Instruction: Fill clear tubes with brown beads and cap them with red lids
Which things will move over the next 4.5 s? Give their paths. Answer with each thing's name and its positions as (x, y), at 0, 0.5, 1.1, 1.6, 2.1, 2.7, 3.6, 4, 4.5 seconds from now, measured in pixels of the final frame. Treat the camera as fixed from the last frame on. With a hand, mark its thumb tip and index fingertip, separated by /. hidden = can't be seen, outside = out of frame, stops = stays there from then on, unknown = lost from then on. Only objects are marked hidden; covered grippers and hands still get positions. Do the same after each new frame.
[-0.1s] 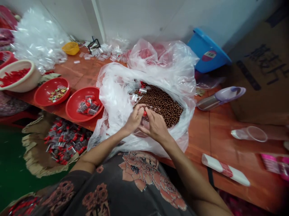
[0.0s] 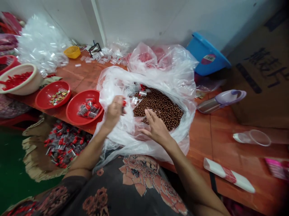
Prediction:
clear tube: hidden hidden (139, 96) (149, 108) (164, 110) (169, 108) (172, 112) (162, 120) (158, 121)
red lid: (143, 88) (143, 88) (143, 87) (172, 95) (184, 125) (183, 120) (188, 119) (169, 111) (159, 115)
left hand: (119, 99)/(124, 99) (131, 98)/(137, 100) (135, 102)/(138, 103) (148, 109)/(150, 108) (167, 111)/(167, 109) (166, 111)/(166, 108) (172, 113)/(169, 110) (161, 121)/(163, 117) (158, 124)/(160, 119)
right hand: (140, 128)/(144, 111) (148, 93)/(143, 90) (146, 94)/(141, 90) (167, 99)/(167, 96) (179, 129)/(182, 124) (178, 124)/(179, 120) (183, 124)/(185, 119) (171, 117)/(170, 113) (156, 126)/(160, 116)

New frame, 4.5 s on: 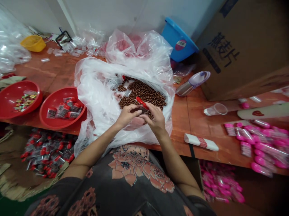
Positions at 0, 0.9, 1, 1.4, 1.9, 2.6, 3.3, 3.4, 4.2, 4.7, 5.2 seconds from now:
clear tube: (142, 110) (135, 120) (134, 120) (69, 101) hidden hidden hidden hidden hidden hidden hidden
red lid: (142, 103) (136, 114) (134, 114) hidden hidden hidden hidden hidden hidden hidden hidden
clear tube: (128, 93) (128, 93) (128, 93) (128, 93) (130, 95) (134, 98) (147, 95) (148, 96) (145, 106) (145, 108) (141, 112)
red lid: (123, 77) (123, 77) (123, 77) (123, 77) (124, 78) (140, 87) (160, 109) (160, 106) (149, 102) (150, 105) (144, 104)
left hand: (142, 112)/(144, 107) (135, 108)/(140, 110) (135, 109)/(140, 108) (66, 86)/(71, 93) (130, 92)/(130, 94) (134, 100)/(135, 98) (149, 98)/(150, 94) (150, 99)/(150, 95) (145, 110)/(148, 102) (145, 113)/(150, 105) (142, 101)/(148, 105)
right hand: (141, 114)/(143, 104) (130, 125)/(132, 110) (129, 126)/(131, 112) (136, 114)/(138, 99) (127, 81)/(122, 75) (141, 90)/(140, 85) (159, 108)/(164, 108) (159, 106)/(164, 106) (154, 105)/(151, 101) (153, 107)/(150, 104) (148, 107)/(144, 104)

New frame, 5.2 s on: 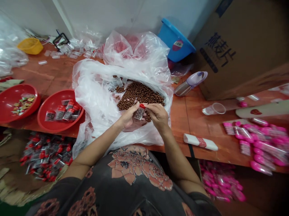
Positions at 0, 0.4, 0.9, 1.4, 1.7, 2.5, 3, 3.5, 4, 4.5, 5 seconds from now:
clear tube: (139, 113) (134, 110) (134, 111) (134, 111) (133, 110) (136, 115) (134, 110) (136, 114) (135, 117) (133, 116) (131, 114)
red lid: (142, 106) (141, 103) (137, 106) (136, 106) (139, 106) (138, 110) (140, 104) (139, 109) (137, 113) (139, 112) (136, 108)
left hand: (140, 103)/(146, 106) (136, 101)/(142, 101) (129, 97)/(143, 103) (128, 96)/(143, 106) (133, 96)/(142, 103) (135, 99)/(141, 109) (134, 94)/(146, 100) (135, 100)/(144, 106) (135, 100)/(147, 107) (137, 104)/(148, 104) (134, 103)/(144, 101)
right hand: (146, 109)/(142, 106) (141, 105)/(142, 103) (142, 108)/(136, 104) (142, 108)/(135, 105) (147, 104)/(141, 98) (138, 105)/(136, 106) (157, 105)/(153, 99) (146, 111)/(144, 107) (149, 114)/(140, 112) (150, 109)/(143, 102) (143, 113)/(141, 114)

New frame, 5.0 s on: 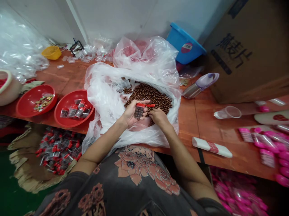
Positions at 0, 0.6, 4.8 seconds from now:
left hand: (141, 102)/(151, 101) (143, 102)/(151, 98) (146, 85)/(147, 84)
right hand: (150, 114)/(148, 115) (140, 119)/(150, 98) (147, 86)/(144, 86)

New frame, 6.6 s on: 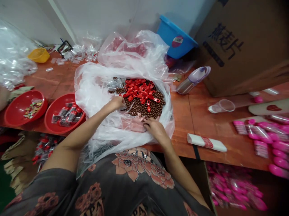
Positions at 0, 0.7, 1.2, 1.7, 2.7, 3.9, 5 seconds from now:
clear tube: (123, 107) (133, 100) (137, 100) (134, 103) (134, 113) (132, 116) (132, 115)
red lid: (149, 106) (149, 106) (148, 106) (148, 102) (141, 109) (135, 114) (136, 115)
left hand: (124, 106)/(124, 106) (135, 102)/(135, 100) (137, 101)/(138, 97) (134, 106)/(136, 99) (135, 116)/(136, 111) (136, 118)/(138, 109) (137, 119)/(136, 114)
right hand: (146, 124)/(143, 124) (153, 112)/(150, 110) (147, 111)/(148, 106) (148, 109)/(149, 103) (146, 114)/(141, 105) (138, 117)/(134, 113) (140, 115)/(140, 107)

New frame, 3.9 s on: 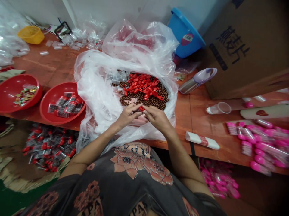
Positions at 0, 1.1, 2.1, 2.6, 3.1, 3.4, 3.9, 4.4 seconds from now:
clear tube: (138, 110) (137, 110) (137, 118) (131, 122) hidden hidden hidden hidden
red lid: (142, 109) (142, 110) (138, 111) (132, 115) hidden hidden hidden hidden
clear tube: hidden hidden hidden hidden hidden hidden (119, 80) (140, 105)
left hand: (142, 113)/(144, 104) (143, 114)/(142, 108) (137, 103)/(141, 104) (131, 108)/(137, 107) (88, 90)/(96, 87) (108, 79)/(111, 78) (116, 86)/(118, 86) (141, 104)/(141, 103)
right hand: (144, 112)/(139, 107) (146, 110)/(146, 102) (134, 122)/(137, 109) (129, 125)/(133, 115) (139, 113)/(138, 105) (144, 104)/(141, 102) (142, 102)/(138, 102) (154, 113)/(151, 114)

